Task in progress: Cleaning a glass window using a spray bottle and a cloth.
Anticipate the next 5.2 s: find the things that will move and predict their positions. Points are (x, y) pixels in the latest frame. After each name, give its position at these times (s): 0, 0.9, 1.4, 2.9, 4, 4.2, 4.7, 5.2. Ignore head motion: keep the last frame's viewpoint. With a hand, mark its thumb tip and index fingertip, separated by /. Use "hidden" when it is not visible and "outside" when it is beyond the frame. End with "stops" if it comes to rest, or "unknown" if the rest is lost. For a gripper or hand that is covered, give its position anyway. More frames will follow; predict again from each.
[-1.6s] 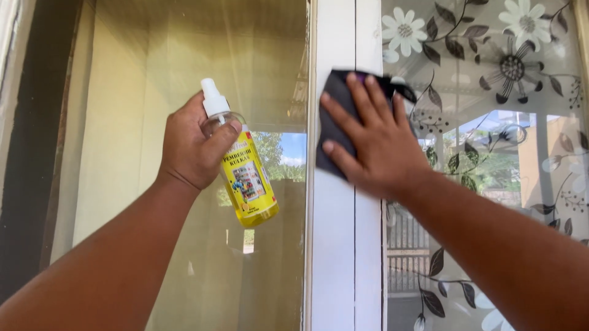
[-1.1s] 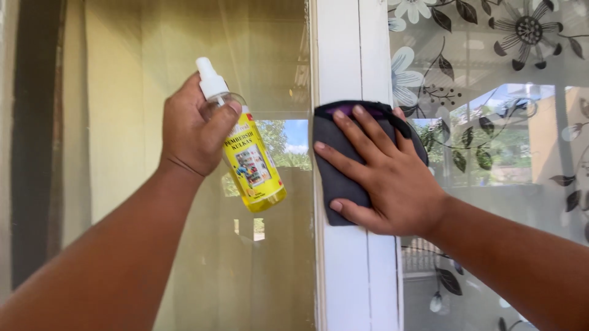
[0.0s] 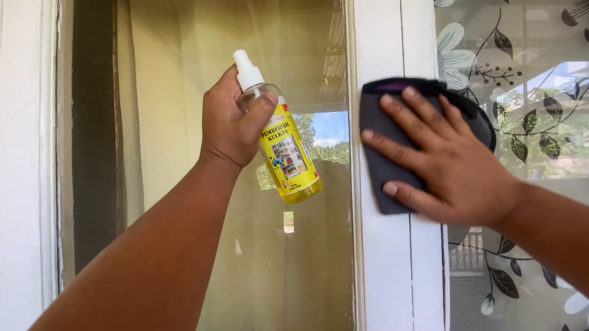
dark gray cloth: (421, 143) (397, 151) (401, 141) (413, 118) (422, 91) (419, 143) (422, 87) (425, 136)
right hand: (393, 181)/(373, 124) (369, 189)/(336, 154) (374, 172)/(344, 134) (372, 141)/(358, 88) (373, 106)/(365, 53) (386, 172)/(360, 127) (371, 104)/(368, 50) (390, 158)/(373, 105)

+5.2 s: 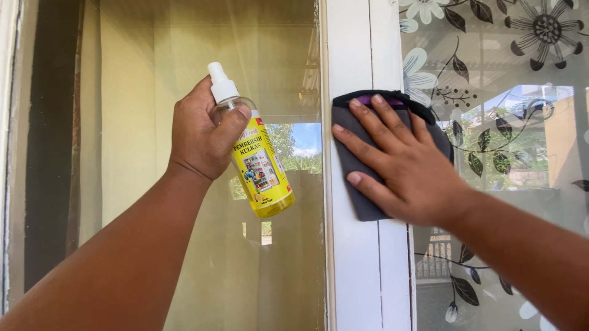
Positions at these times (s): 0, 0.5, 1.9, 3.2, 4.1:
yellow spray bottle: (253, 151) (254, 154) (251, 151) (249, 147) (268, 85)
dark gray cloth: (389, 153) (382, 138) (380, 142) (381, 76) (376, 35)
left hand: (241, 109)/(239, 100) (243, 110)/(240, 98) (241, 108)/(238, 97) (243, 100)/(242, 100) (264, 33)/(268, 50)
right hand: (357, 173)/(342, 123) (333, 154)/(328, 101) (333, 159)/(325, 108) (337, 82)/(340, 31) (335, 33)/outside

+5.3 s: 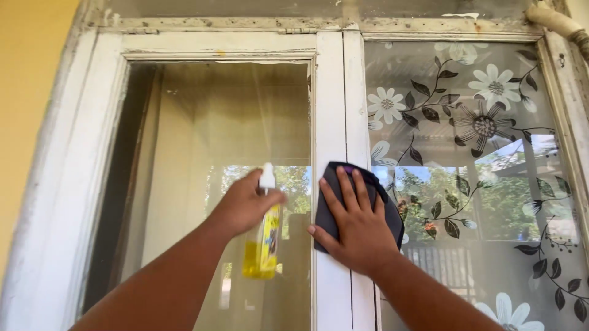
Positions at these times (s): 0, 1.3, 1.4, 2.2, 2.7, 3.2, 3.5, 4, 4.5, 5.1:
yellow spray bottle: (264, 227) outside outside outside (67, 135) (64, 197) (58, 191) (75, 181) (53, 183) (55, 185)
dark gray cloth: (356, 211) (236, 247) (222, 248) (192, 210) (249, 189) (207, 178) (157, 177) (145, 166) (159, 108) (140, 142)
left hand: (280, 191)/(271, 184) (21, 253)/(46, 177) outside/(29, 179) outside/(6, 117) (86, 112)/(87, 72) (82, 178)/(93, 141) (87, 173)/(73, 121) (90, 157)/(83, 130) (45, 152)/(53, 146) (53, 153)/(63, 149)
right hand: (310, 230)/(320, 178) (273, 190)/(240, 193) (259, 188)/(227, 193) (200, 149)/(202, 164) (252, 135)/(268, 134) (205, 129)/(224, 121) (118, 175)/(132, 141) (110, 166)/(123, 131) (133, 115)/(132, 83) (113, 160)/(113, 125)

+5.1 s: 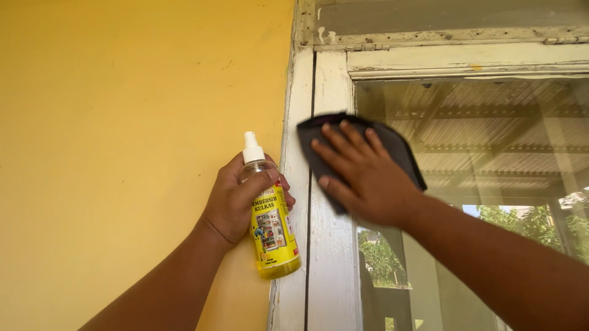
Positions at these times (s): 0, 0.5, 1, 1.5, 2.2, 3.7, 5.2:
dark gray cloth: (359, 161) (354, 114) (360, 234) (359, 129) (359, 187) (363, 131) (364, 258)
left hand: (274, 172)/(275, 168) (274, 180)/(271, 172) (279, 187)/(277, 182) (274, 181)/(272, 172) (271, 184)/(271, 177) (271, 176)/(270, 168) (271, 184)/(271, 180)
right hand: (324, 183)/(319, 140) (313, 124)/(320, 92) (324, 265)/(314, 216) (320, 138)/(319, 104) (323, 205)/(320, 162) (319, 143)/(321, 106) (332, 296)/(310, 250)

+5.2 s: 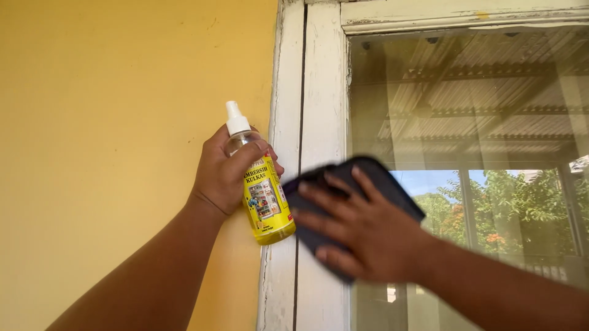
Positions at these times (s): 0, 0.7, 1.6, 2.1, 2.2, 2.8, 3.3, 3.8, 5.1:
dark gray cloth: (352, 214) (352, 213) (353, 193) (346, 190) (354, 231) (353, 176) (359, 141) (358, 185) (392, 247)
right hand: (320, 250)/(299, 208) (320, 251)/(300, 207) (325, 235)/(300, 193) (311, 221)/(297, 178) (315, 270)/(296, 223) (317, 206)/(303, 162) (323, 171)/(309, 130) (332, 228)/(306, 189) (365, 298)/(336, 256)

